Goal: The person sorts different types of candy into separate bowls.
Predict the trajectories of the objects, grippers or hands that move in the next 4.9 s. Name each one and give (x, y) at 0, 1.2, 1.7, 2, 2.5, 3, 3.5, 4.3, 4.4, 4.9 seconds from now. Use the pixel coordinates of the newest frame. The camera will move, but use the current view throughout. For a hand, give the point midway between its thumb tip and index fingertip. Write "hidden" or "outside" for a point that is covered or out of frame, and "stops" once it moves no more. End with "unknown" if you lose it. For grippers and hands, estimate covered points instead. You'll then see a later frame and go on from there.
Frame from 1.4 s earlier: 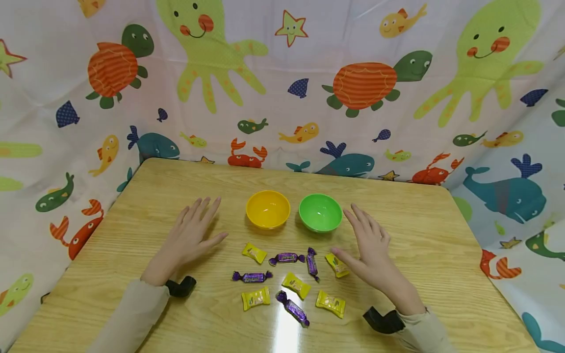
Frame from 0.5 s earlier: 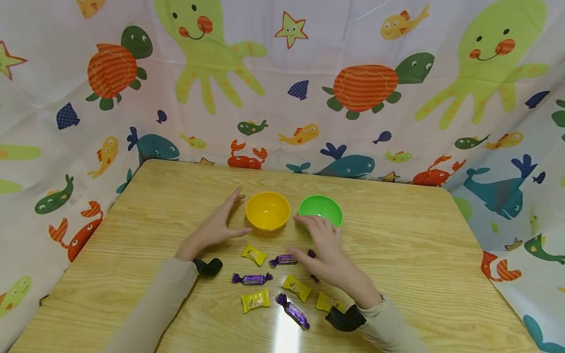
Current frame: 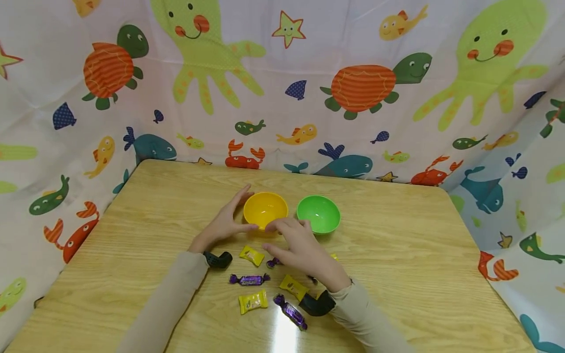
yellow wrapped candy: (252, 256) (250, 256) (249, 257) (249, 257) (253, 254) (259, 237) (263, 208) (260, 215) stops
right hand: (267, 239) (255, 260) (254, 258) (255, 259) (259, 256) (264, 238) (267, 210) (268, 215) (268, 215) (270, 210)

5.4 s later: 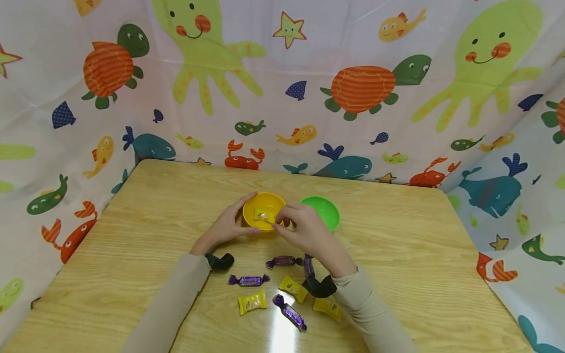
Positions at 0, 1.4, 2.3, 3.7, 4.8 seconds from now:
yellow wrapped candy: (293, 289) (292, 289) (293, 275) (263, 215) (262, 219)
right hand: (277, 227) (296, 290) (298, 275) (269, 219) (267, 216)

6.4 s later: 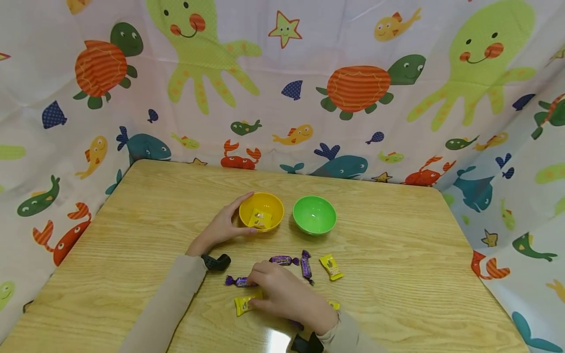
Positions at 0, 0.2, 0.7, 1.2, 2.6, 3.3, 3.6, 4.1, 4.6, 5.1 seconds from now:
yellow wrapped candy: (248, 304) (248, 304) (248, 304) (248, 305) (261, 212) (262, 215) stops
right hand: (251, 294) (251, 296) (253, 302) (254, 303) (262, 214) (267, 209) (267, 208) (289, 208) (324, 230) (330, 260)

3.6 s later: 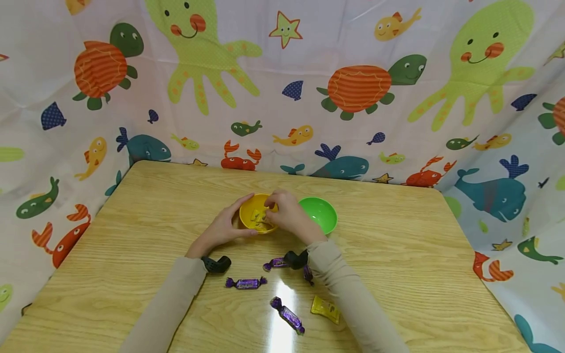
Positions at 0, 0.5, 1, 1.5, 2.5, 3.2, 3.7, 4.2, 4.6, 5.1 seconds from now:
yellow wrapped candy: (332, 268) (332, 268) (332, 268) (331, 266) (331, 266) (330, 268) (330, 268) (330, 259) (323, 242) (298, 211)
right hand: (268, 210) (289, 209) (325, 231) (331, 261) (335, 266) (335, 268) (335, 268) (333, 260) (328, 242) (302, 215)

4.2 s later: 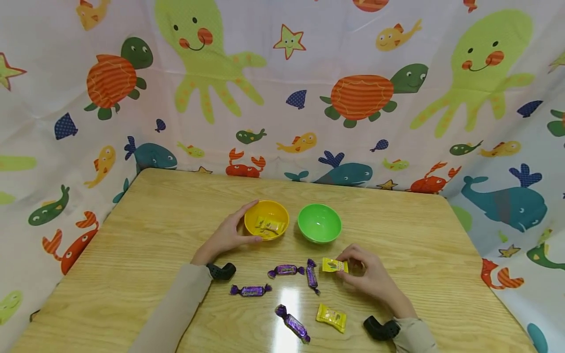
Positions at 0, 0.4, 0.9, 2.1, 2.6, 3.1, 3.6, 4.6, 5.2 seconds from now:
yellow wrapped candy: (335, 266) (328, 248) (303, 217) (262, 223) stops
right hand: (338, 266) (332, 248) (306, 221) (269, 223) (273, 221) (294, 226) (320, 260) (332, 312) (333, 312)

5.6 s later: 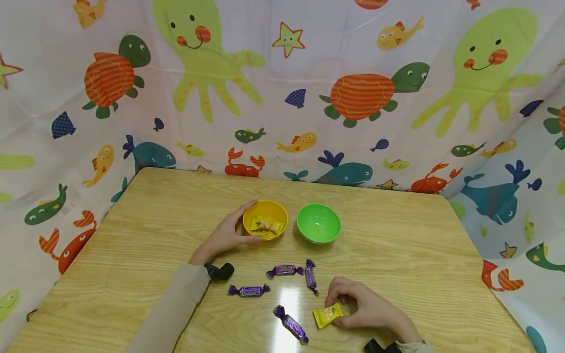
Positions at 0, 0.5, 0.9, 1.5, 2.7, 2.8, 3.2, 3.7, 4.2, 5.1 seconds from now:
yellow wrapped candy: (328, 315) (329, 297) (322, 272) (291, 224) (261, 218) (261, 218) (262, 218) (264, 218) (264, 218) hidden
right hand: (333, 313) (332, 297) (326, 273) (295, 227) (269, 221) (269, 220) (272, 217) (282, 225) (271, 260) (262, 290)

